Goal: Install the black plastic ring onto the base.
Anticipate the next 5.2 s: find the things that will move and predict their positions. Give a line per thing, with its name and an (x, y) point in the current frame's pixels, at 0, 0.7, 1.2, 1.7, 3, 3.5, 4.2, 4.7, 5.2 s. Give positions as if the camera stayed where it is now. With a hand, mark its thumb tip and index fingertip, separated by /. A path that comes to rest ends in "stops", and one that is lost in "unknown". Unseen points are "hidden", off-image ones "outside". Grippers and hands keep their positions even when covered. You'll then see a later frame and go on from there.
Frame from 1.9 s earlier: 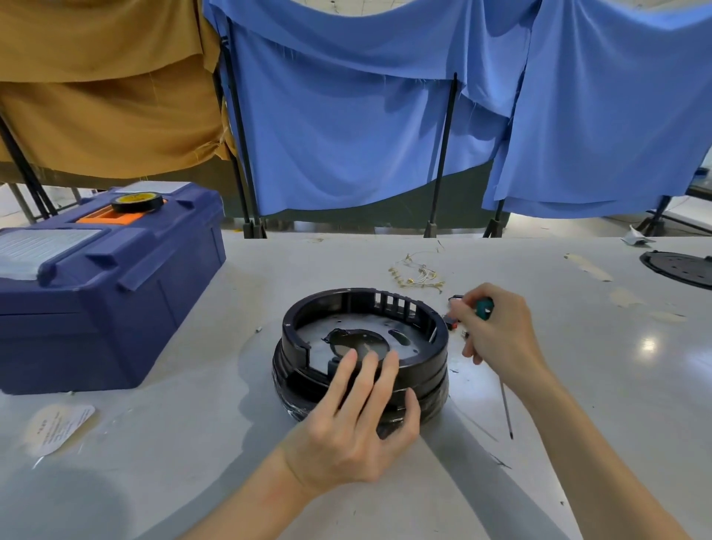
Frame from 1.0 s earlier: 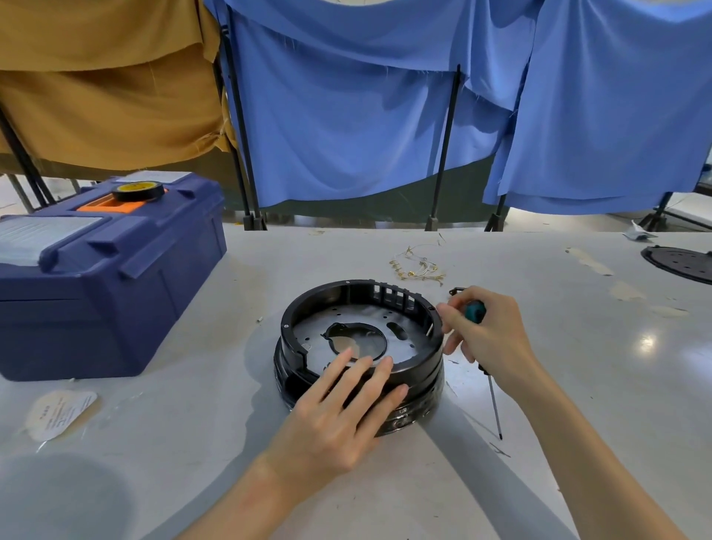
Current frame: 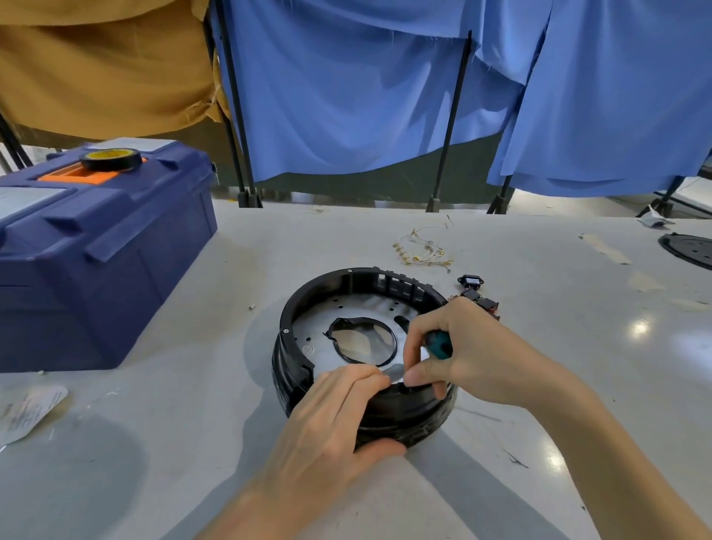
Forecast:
black plastic ring with round metal base: (364, 352) (362, 356) (360, 358) (362, 361) (369, 357) (367, 335) (365, 294) (337, 252) (349, 264)
teal-handled screwdriver: (444, 350) (441, 361) (456, 370) (461, 372) (538, 449) (521, 467) (465, 401) (428, 357) (395, 316)
long silver screw: hidden hidden hidden hidden hidden hidden hidden (395, 309) (366, 228)
left hand: (406, 436)/(386, 379) (407, 435)/(388, 380) (407, 436)/(386, 380) (412, 411)/(397, 381) (420, 405)/(394, 391) (417, 344)/(395, 346) (377, 255)/(359, 263) (322, 181)/(304, 199) (308, 193)/(299, 214)
right hand: (397, 377)/(412, 374) (389, 394)/(412, 384) (402, 378)/(410, 389) (404, 382)/(412, 389) (467, 373)/(470, 397) (438, 418)/(439, 415) (387, 369)/(393, 358) (397, 302)/(393, 301) (381, 233)/(382, 227)

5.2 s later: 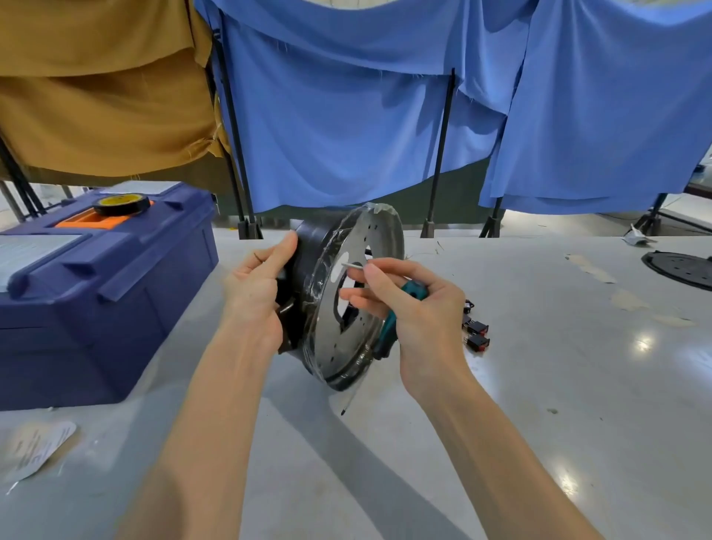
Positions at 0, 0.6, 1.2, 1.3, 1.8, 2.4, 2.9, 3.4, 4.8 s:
black plastic ring with round metal base: (342, 296) (371, 312) (378, 317) (379, 317) (381, 316) (384, 315) (386, 315) (384, 314) (392, 322)
teal-handled screwdriver: (383, 345) (372, 356) (370, 370) (369, 370) (364, 315) (363, 317) (379, 318) (414, 379) (386, 375)
long silver screw: (354, 265) (329, 281) (322, 298) (321, 297) (327, 294) hidden hidden hidden hidden
left hand: (302, 233)/(295, 252) (303, 271)/(331, 289) (302, 283)/(329, 301) (302, 283)/(326, 304) (308, 280)/(335, 302) (315, 273)/(331, 291) (327, 271)/(326, 290) (337, 269)/(325, 297) (337, 270)/(351, 301)
right hand: (368, 270)/(368, 264) (343, 282)/(342, 281) (333, 301)/(331, 299) (334, 300)/(332, 299) (335, 296)/(331, 298) (347, 299)/(348, 301) (362, 296)/(359, 300) (371, 308)/(377, 327) (368, 285)/(359, 313)

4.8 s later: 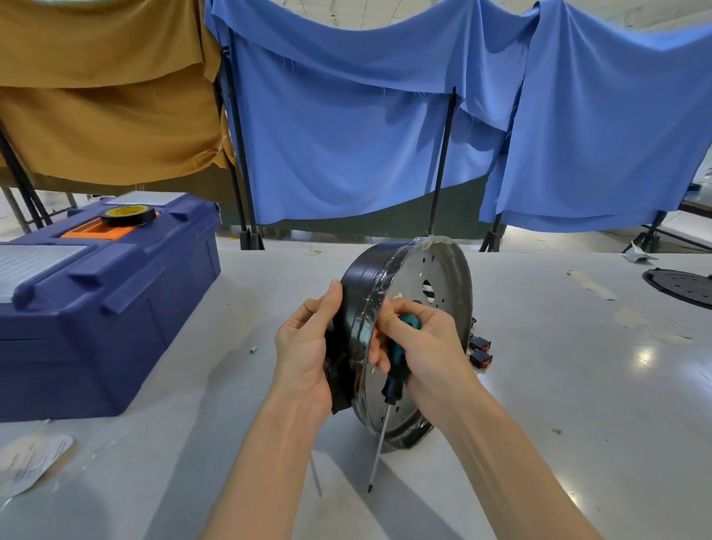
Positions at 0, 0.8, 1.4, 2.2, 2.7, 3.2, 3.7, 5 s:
black plastic ring with round metal base: (397, 336) (399, 346) (401, 345) (401, 348) (401, 346) (406, 356) (407, 358) (414, 363)
teal-handled screwdriver: (393, 390) (389, 399) (373, 328) (374, 320) (382, 319) (401, 357) (402, 364) (386, 322)
left hand: (343, 284)/(356, 314) (325, 306)/(361, 324) (326, 313)/(344, 318) (325, 314)/(343, 318) (329, 317)/(347, 318) (331, 320)/(356, 329) (331, 311)/(366, 325) (334, 317)/(356, 336)
right hand: (375, 299)/(366, 327) (340, 323)/(347, 325) (345, 321)/(347, 320) (345, 328)/(348, 321) (349, 327)/(350, 319) (358, 330)/(355, 325) (357, 326)/(362, 321) (356, 324)/(348, 326)

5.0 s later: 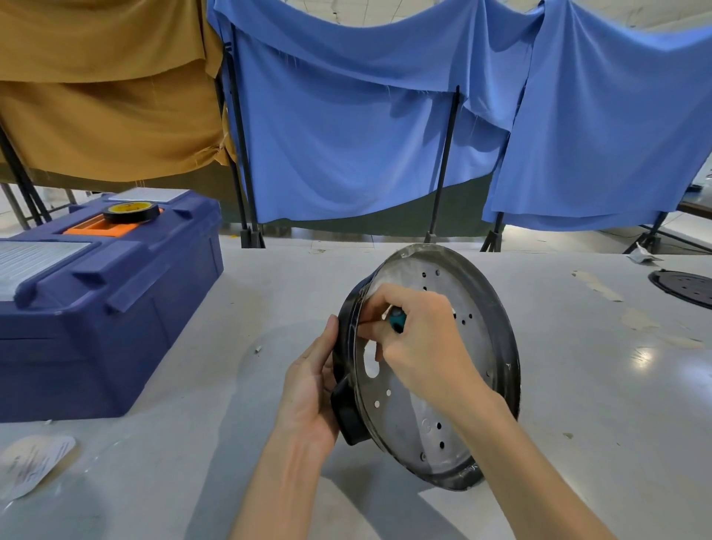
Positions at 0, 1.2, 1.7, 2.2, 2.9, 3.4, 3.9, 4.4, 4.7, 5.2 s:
teal-handled screwdriver: (398, 323) (449, 306) (444, 298) (414, 285) (422, 293) (405, 307) (383, 293) (362, 292) (353, 287) (361, 287)
left hand: (344, 317)/(367, 337) (343, 324)/(370, 334) (344, 326)/(371, 338) (341, 327)/(365, 336) (337, 322)/(362, 332) (329, 328)/(354, 336) (326, 340)/(347, 347) (331, 357)/(346, 368) stops
right hand: (367, 325)/(359, 327) (535, 215)/(511, 260) (558, 223)/(507, 267) (448, 245)/(447, 242) (438, 275)/(448, 284) (422, 294)/(427, 303) (395, 287)/(387, 272) (361, 221)/(352, 228) (349, 230)/(346, 232) (402, 205)/(346, 225)

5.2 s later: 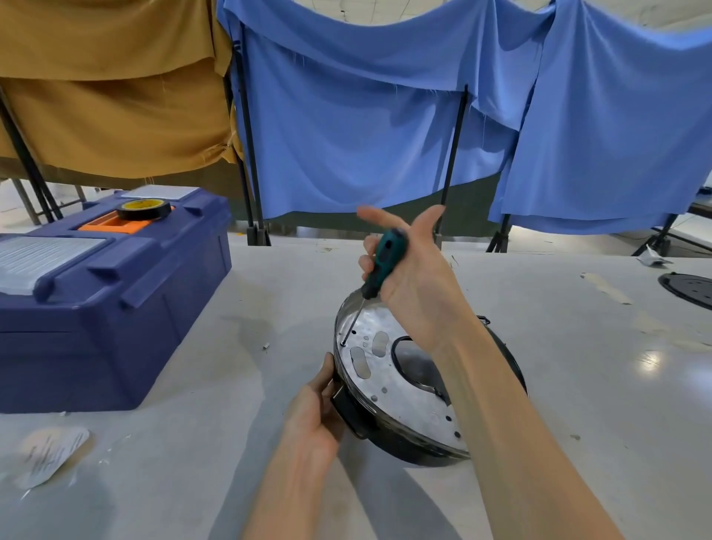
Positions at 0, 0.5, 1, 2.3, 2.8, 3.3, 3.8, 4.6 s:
black plastic ring with round metal base: (426, 373) (429, 373) (429, 374) (395, 325) (408, 332) (408, 332) (396, 391) (392, 404)
teal-handled screwdriver: (372, 286) (370, 286) (361, 285) (449, 293) (450, 317) (479, 355) (535, 413) (519, 422)
left hand: (342, 354)/(357, 364) (344, 355)/(358, 363) (346, 356)/(361, 361) (366, 267)/(363, 265) (391, 266)/(384, 266) (413, 279)/(401, 273) (462, 422)/(458, 418) (456, 464)/(450, 443)
right hand: (413, 205)/(357, 224) (403, 212)/(359, 212) (377, 233)/(354, 226) (469, 279)/(455, 297) (464, 308)/(440, 319) (478, 328)/(475, 330) (518, 356)/(531, 369) (463, 365)/(470, 358)

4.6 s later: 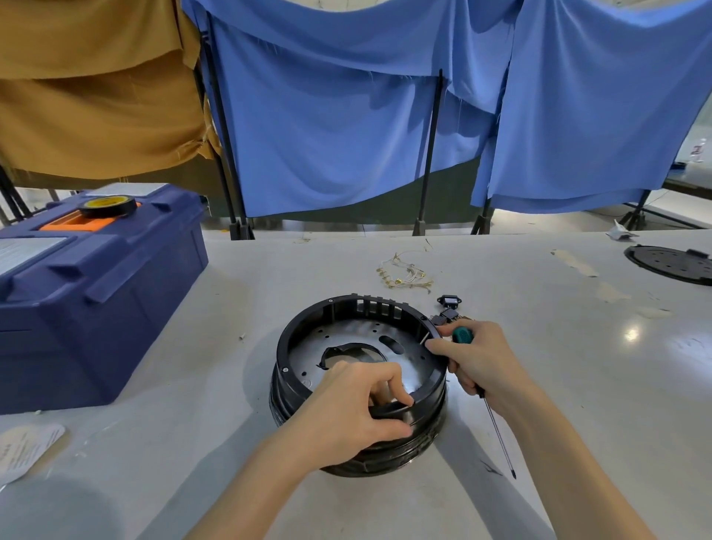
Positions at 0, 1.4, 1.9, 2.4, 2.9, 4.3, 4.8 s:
black plastic ring with round metal base: (359, 381) (354, 394) stops
teal-handled screwdriver: (481, 390) (486, 354) (478, 361) (477, 362) (479, 371) stops
left hand: (416, 430)/(409, 410) (244, 316)/(255, 305) (247, 334)/(234, 321) (264, 314)/(266, 314) (422, 324)/(428, 322) (395, 329)/(418, 326) (422, 360)/(401, 356)
right hand: (429, 341)/(436, 334) (426, 309)/(431, 323) (432, 311)/(431, 323) (431, 312)/(432, 325) (424, 316)/(425, 334) (423, 312)/(423, 331) (424, 330)/(424, 335)

